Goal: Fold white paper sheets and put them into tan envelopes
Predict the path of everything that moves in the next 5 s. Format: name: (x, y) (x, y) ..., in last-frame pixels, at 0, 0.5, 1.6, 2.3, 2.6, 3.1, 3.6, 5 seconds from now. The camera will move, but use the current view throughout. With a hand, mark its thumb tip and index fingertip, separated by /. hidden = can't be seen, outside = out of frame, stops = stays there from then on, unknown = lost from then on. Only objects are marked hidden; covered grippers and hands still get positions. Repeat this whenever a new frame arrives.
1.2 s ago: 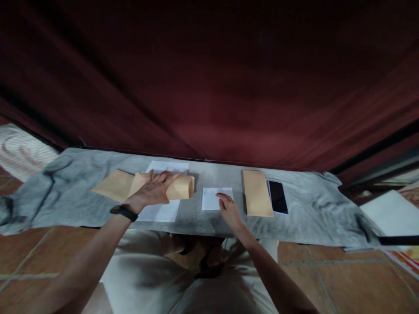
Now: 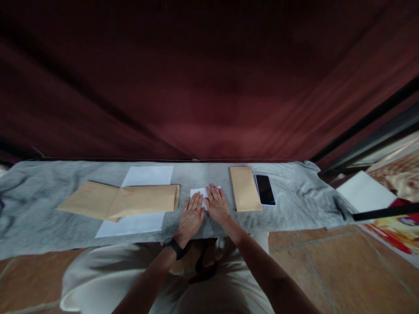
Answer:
left hand: (202, 209)/(203, 196) (202, 204)/(199, 190) (199, 212)/(197, 199) (198, 211)/(196, 197) (205, 206)/(205, 194) (208, 205)/(211, 193) (199, 203)/(197, 192) (204, 207)/(203, 194)
right hand: (205, 199)/(206, 189) (212, 200)/(216, 188) (214, 201)/(218, 189) (214, 200)/(218, 189) (213, 200)/(218, 188) (207, 197)/(207, 188) (213, 196)/(212, 187) (207, 204)/(205, 193)

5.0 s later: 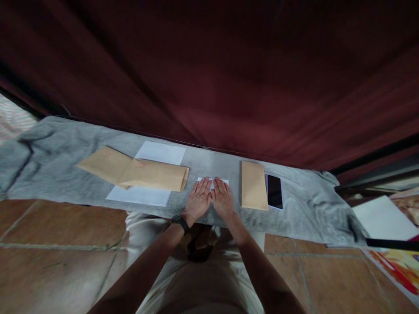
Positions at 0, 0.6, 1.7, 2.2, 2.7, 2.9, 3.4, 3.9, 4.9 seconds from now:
left hand: (209, 194)/(211, 181) (205, 197)/(202, 184) (200, 196)/(201, 187) (202, 192)/(196, 181) (205, 188)/(202, 189) (208, 190)/(203, 193) (204, 189)/(200, 189) (218, 189)/(217, 179) (205, 198)/(202, 184)
right hand: (213, 191)/(213, 181) (214, 193)/(217, 182) (219, 202)/(220, 189) (217, 205)/(217, 191) (229, 183)/(225, 180) (230, 180)/(227, 173) (213, 194)/(217, 183) (218, 195)/(221, 183) (218, 197)/(223, 184)

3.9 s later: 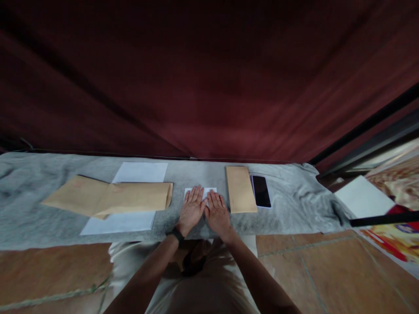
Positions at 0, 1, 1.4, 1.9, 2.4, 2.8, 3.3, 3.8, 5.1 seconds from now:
left hand: (205, 201)/(203, 191) (193, 213)/(189, 198) (201, 206)/(200, 192) (198, 203)/(194, 191) (196, 206)/(190, 193) (204, 204)/(202, 192) (194, 205)/(187, 193) (194, 206)/(188, 194) (195, 212)/(190, 199)

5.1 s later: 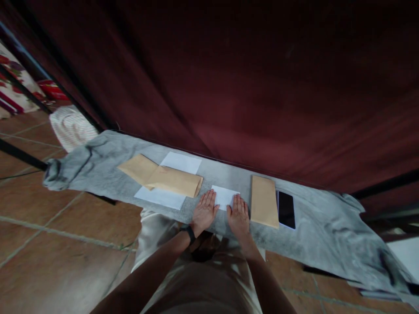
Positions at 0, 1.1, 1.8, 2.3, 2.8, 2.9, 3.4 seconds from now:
folded white paper: (225, 199) (227, 188) (225, 196) (224, 198) stops
left hand: (218, 206)/(215, 194) (213, 194)/(217, 193) (219, 203)/(223, 194) (219, 205)/(218, 192) (202, 202)/(206, 184) (196, 200)/(202, 180) (185, 199)/(194, 174)
right hand: (229, 207)/(235, 196) (236, 200)/(229, 199) (225, 203)/(226, 191) (227, 203)/(233, 193) (226, 205)/(233, 193) (226, 205)/(233, 193) (213, 192)/(212, 187)

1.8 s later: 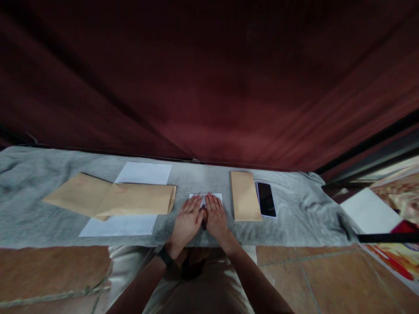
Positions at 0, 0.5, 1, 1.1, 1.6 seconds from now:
left hand: (199, 214)/(202, 202) (200, 215)/(196, 200) (178, 218)/(179, 196) (171, 217)/(174, 193) (157, 218)/(163, 187)
right hand: (206, 211)/(205, 197) (208, 211)/(213, 197) (208, 213)/(213, 198) (208, 213)/(213, 199) (189, 203)/(187, 197)

